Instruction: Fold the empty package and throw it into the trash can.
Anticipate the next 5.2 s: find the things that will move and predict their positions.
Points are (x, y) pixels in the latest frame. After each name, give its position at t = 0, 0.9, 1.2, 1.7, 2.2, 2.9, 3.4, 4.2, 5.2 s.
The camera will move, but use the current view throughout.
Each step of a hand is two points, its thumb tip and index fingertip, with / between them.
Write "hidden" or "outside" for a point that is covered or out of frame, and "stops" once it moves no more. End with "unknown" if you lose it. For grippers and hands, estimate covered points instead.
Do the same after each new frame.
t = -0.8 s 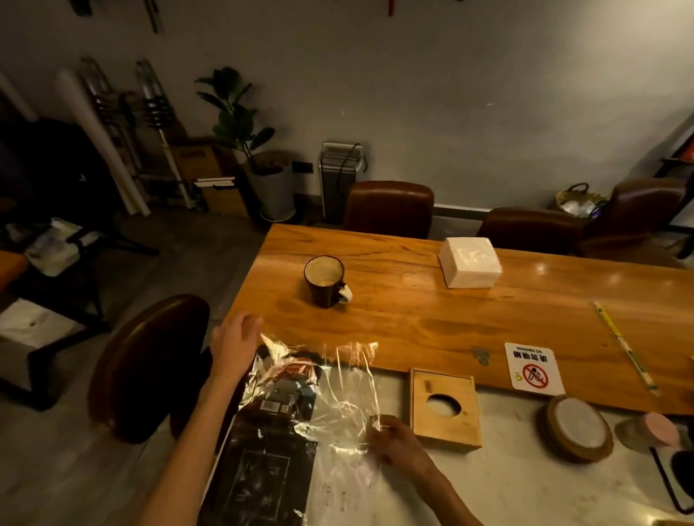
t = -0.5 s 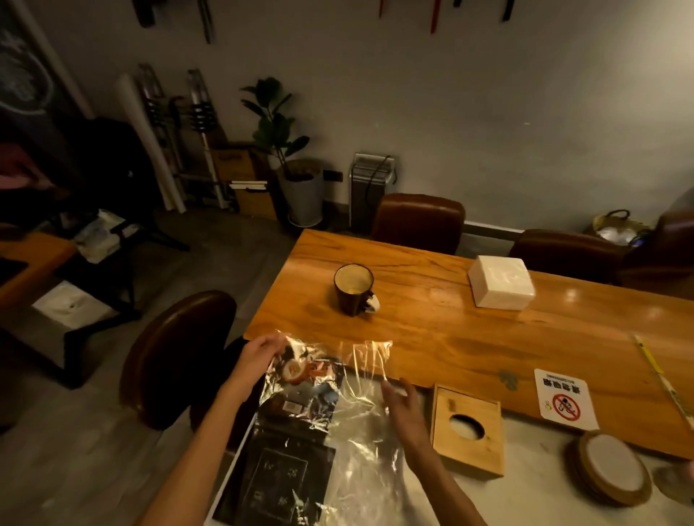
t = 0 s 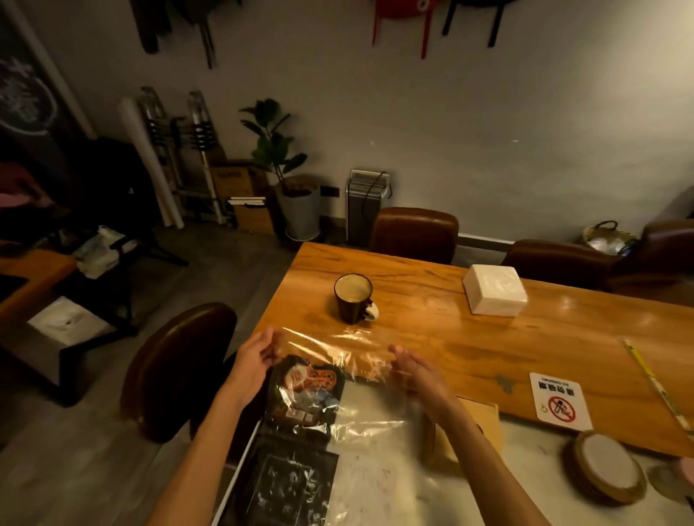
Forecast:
clear plastic bag: (331, 418) (311, 496) (326, 493) outside outside outside outside outside outside
left hand: (271, 334)/(283, 336) (249, 513)/(254, 488) (239, 518)/(251, 516) outside outside outside outside outside outside
right hand: (399, 352)/(388, 354) (382, 518)/(374, 494) (422, 512)/(412, 511) outside outside outside outside outside outside

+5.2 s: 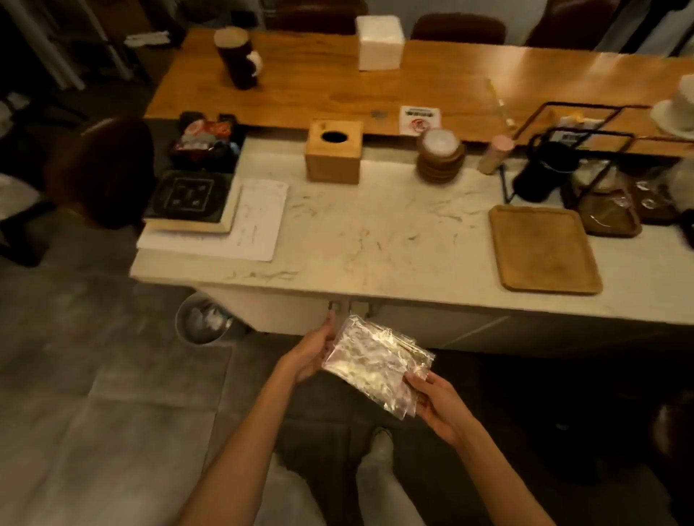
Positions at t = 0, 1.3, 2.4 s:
clear plastic bag: (377, 364) (200, 321) (201, 321)
left hand: (336, 315)/(351, 334) (186, 325)/(180, 319) (199, 331)/(191, 320)
right hand: (409, 378)/(401, 375) (219, 314)/(228, 299) (200, 334)/(214, 319)

